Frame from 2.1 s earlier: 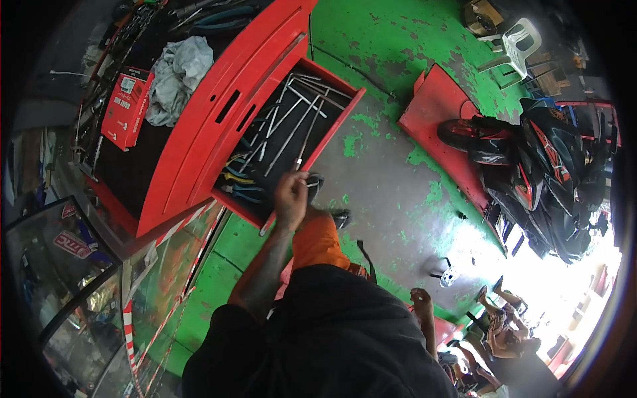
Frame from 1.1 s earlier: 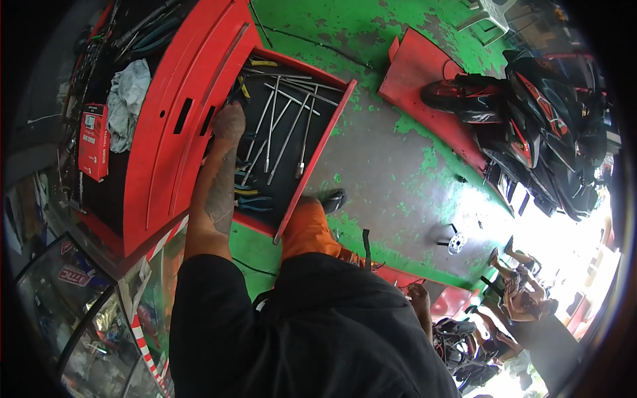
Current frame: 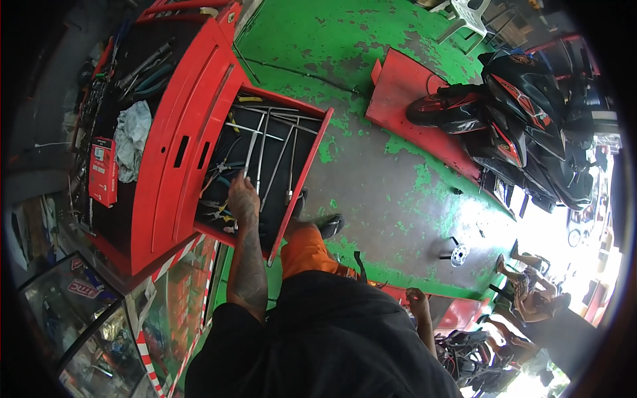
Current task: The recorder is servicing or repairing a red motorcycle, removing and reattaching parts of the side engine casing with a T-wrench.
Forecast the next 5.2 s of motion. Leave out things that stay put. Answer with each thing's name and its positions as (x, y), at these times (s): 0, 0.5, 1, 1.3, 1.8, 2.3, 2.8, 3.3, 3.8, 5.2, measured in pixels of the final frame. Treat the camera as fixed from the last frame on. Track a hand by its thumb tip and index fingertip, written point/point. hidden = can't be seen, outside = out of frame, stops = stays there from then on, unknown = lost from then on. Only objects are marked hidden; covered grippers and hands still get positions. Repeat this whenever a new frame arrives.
metal T-handle socket wrench: (251, 149) (245, 137) (356, 155) (381, 206) (355, 301) (332, 333) (385, 298) (394, 304) (394, 304) (286, 383)
left hand: (249, 178)/(245, 171) (241, 170)/(238, 163) (322, 164)/(323, 161) (364, 194)/(360, 189) (350, 289)/(350, 284) (330, 323)/(333, 318) (389, 286)/(394, 275) (399, 295)/(398, 289) (401, 295)/(400, 290) (289, 383)/(291, 379)
right hand: (409, 294)/(407, 292) (400, 289)/(399, 287) (353, 303)/(354, 301) (274, 313)/(274, 312) (234, 308)/(235, 307) (247, 313)/(247, 311) (260, 295)/(260, 293) (301, 302)/(299, 300) (326, 316)/(324, 315) (209, 333)/(209, 331)

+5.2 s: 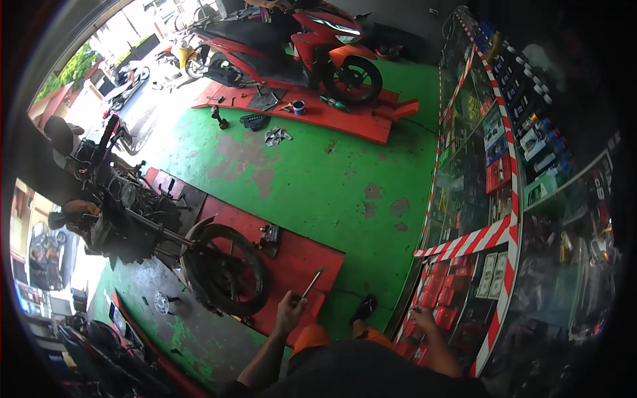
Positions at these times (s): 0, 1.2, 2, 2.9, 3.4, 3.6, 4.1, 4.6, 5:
metal T-handle socket wrench: (310, 288) (240, 125) (215, 115) (241, 104) (246, 108) (245, 106) (225, 99) (221, 96) (228, 97)
black vented plastic engine cover: (255, 122) (255, 122) (255, 122) (255, 123) (251, 127) (248, 131) (250, 136) (248, 126) (250, 116)
left hand: (303, 299)/(301, 301) (243, 123)/(242, 127) (211, 116)/(211, 118) (238, 111)/(239, 112) (241, 119)/(242, 114) (241, 113)/(242, 112) (222, 96)/(225, 99) stops
right hand: (410, 310)/(409, 309) (353, 149)/(354, 150) (255, 96)/(257, 98) (250, 131)/(254, 121) (244, 136)/(249, 128) (250, 131)/(256, 124) (254, 134)/(259, 130) (249, 125)/(252, 122) (254, 111)/(259, 111)

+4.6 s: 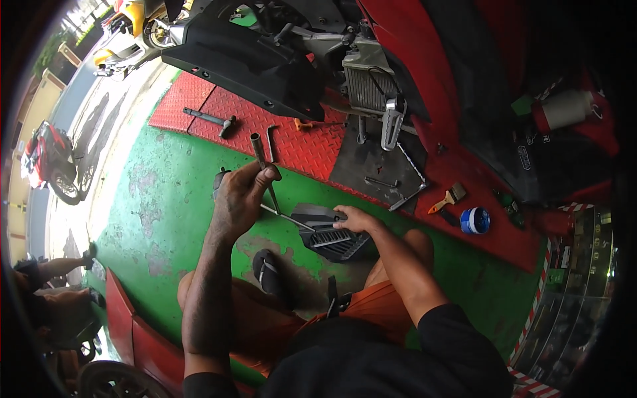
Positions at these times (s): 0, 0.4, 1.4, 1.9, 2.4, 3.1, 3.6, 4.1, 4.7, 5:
metal T-handle socket wrench: (269, 182) (274, 150) (302, 156) (283, 175) (283, 175) (283, 175) (283, 175) (283, 175) (283, 175) (297, 170)
black vented plastic engine cover: (332, 234) (359, 232) (363, 174) (360, 131) (352, 107) (389, 79) (379, 72) (373, 76) (378, 97) (370, 96)
left hand: (276, 173)/(273, 179) (261, 149)/(271, 153) (309, 156)/(324, 167) (343, 147)/(312, 116) (335, 127)/(298, 101) (363, 100)/(334, 76) (368, 90)/(343, 80) (366, 91)/(342, 77) (316, 171)/(309, 165) (308, 187)/(297, 178)
right hand: (334, 228)/(334, 212) (376, 216)/(379, 208) (397, 175)/(393, 168) (397, 143)/(398, 131) (391, 152)/(398, 144) (404, 129)/(414, 125) (390, 178)/(392, 171) (368, 78)/(339, 50) (379, 74)/(354, 47) (357, 61)/(354, 50)

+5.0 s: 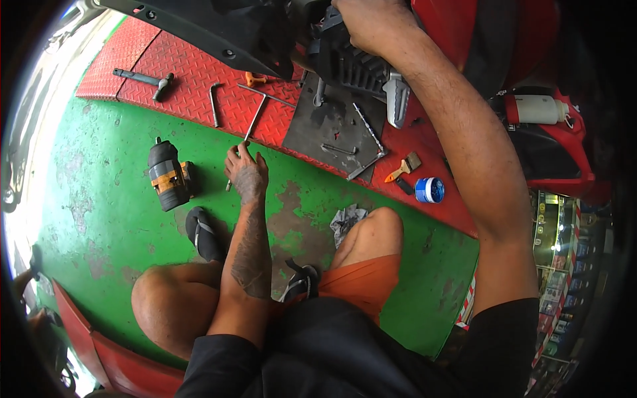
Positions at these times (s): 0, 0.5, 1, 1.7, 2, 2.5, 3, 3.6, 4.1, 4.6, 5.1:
metal T-handle socket wrench: (248, 136) (259, 125) (293, 154) (284, 127) (288, 131) (294, 126) (274, 120) (278, 122) (285, 122) stops
left hand: (257, 155)/(245, 145) (270, 127)/(277, 120) (297, 166)/(291, 164) (291, 121)/(288, 124) (302, 129)/(307, 135) (312, 126)/(310, 136) (296, 125)/(292, 134) (296, 132)/(297, 135) (305, 132)/(304, 133) (302, 132)/(304, 130) (301, 129)/(306, 126)
right hand: (356, 16)/(351, 3) (356, 21)/(342, 3) (358, 25)/(334, 5) (356, 31)/(339, 5) (361, 44)/outside (366, 44)/outside (365, 44)/(343, 1) (361, 36)/(341, 1) (363, 42)/outside stops

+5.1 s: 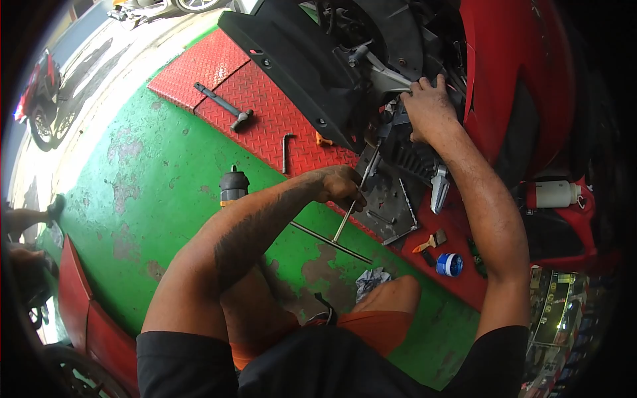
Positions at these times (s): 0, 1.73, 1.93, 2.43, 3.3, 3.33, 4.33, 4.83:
metal T-handle socket wrench: (357, 191) (352, 195) (343, 191) (338, 227) (379, 230) (382, 230) (396, 232) (416, 235)
black vented plastic engine cover: (410, 144) (422, 136) stops
left hand: (361, 195)/(364, 193) (359, 187)/(358, 188) (352, 184)/(350, 184) (332, 230)/(334, 229) (383, 226)/(383, 225) (388, 224)/(388, 223) (409, 224)/(407, 225) (415, 246)/(415, 246)
right hand: (420, 136)/(411, 96) (387, 206)/(389, 200) (383, 206)/(384, 203) (392, 197)/(391, 191) (425, 187)/(421, 182) (425, 186)/(420, 180) (420, 203)/(412, 202) (430, 205)/(419, 201)

